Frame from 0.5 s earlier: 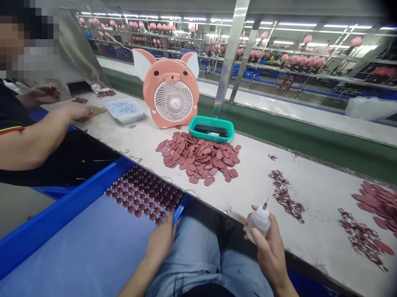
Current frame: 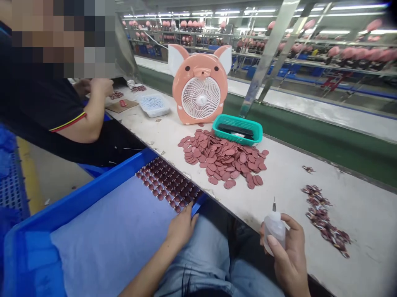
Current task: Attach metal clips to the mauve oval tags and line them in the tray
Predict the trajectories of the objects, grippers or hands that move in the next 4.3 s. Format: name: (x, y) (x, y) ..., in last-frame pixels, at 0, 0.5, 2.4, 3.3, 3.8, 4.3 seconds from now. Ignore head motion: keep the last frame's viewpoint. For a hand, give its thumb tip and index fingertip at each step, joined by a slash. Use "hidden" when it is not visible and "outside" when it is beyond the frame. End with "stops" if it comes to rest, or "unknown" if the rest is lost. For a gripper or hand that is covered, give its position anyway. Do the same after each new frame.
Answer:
translucent glue bottle: (274, 231) (208, 216) (201, 204) (211, 209) (211, 220) (278, 278)
blue lined plastic tray: (109, 231) (102, 249) (98, 254) (126, 229) (127, 224) (136, 209)
right hand: (272, 231)/(277, 215) (197, 222)/(199, 216) (192, 207)/(193, 203) (204, 212)/(204, 200) (210, 227)/(203, 211) (273, 290)/(268, 259)

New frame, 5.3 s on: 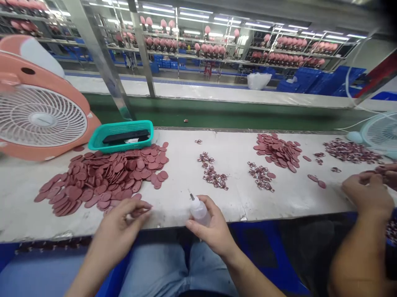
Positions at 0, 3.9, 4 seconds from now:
translucent glue bottle: (200, 212) (210, 244) (209, 243)
left hand: (152, 211)/(150, 210) (151, 255)/(156, 236) (151, 256)/(157, 236)
right hand: (185, 224)/(191, 205) (204, 246)/(201, 227) (205, 242)/(201, 226)

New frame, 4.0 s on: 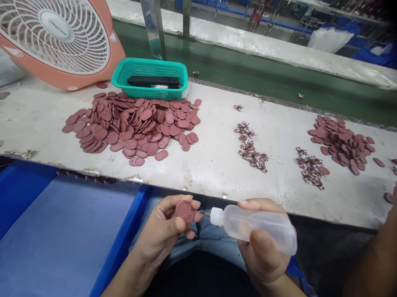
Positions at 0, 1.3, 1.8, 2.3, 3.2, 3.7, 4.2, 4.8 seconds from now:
translucent glue bottle: (256, 228) (213, 157) stops
mauve oval tag: (184, 212) hidden (113, 229) outside (182, 242) (179, 241) (174, 242) (172, 242)
metal clip with strap: (196, 73) (225, 67) (212, 98) hidden hidden (157, 289) hidden hidden
right hand: (257, 228)/(248, 206) (224, 63)/(228, 64) unknown

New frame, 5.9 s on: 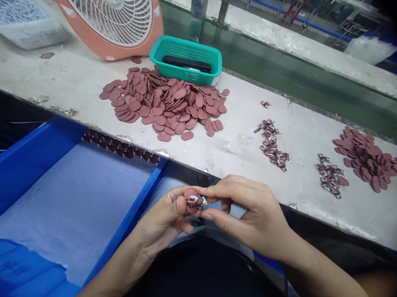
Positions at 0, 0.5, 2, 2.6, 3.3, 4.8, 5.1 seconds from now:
translucent glue bottle: (240, 143) (240, 143) (240, 143) (240, 143) (234, 178) (250, 217) (248, 217)
mauve oval tag: (191, 199) (181, 195) hidden hidden hidden hidden hidden
metal clip with strap: (198, 201) (188, 197) hidden hidden hidden hidden hidden
mauve oval tag: hidden hidden hidden hidden (187, 194) (179, 190) (179, 193)
left hand: (186, 197)/(198, 195) (169, 191)/(195, 184) (131, 160)/(126, 162) (109, 152)/(104, 150) (183, 188)/(188, 187) (177, 195)/(185, 180) (176, 199)/(184, 183)
right hand: (205, 212)/(197, 193) (193, 203)/(185, 196) (190, 185)/(178, 180) unknown

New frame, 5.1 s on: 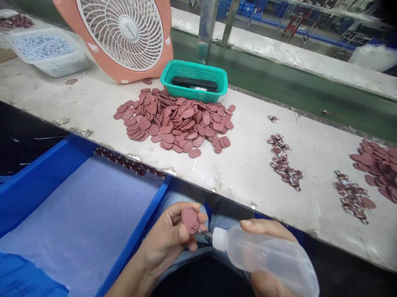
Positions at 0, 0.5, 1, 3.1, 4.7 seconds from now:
translucent glue bottle: (267, 257) (271, 263) (273, 262) (243, 164) (243, 164)
mauve oval tag: (190, 220) (189, 221) (189, 222) hidden (225, 229)
metal clip with strap: hidden hidden hidden (301, 192) (257, 231)
right hand: (253, 296)/(244, 227) outside/(250, 233) (262, 283)/(253, 229) (302, 195)/(299, 198) (251, 239)/(252, 224)

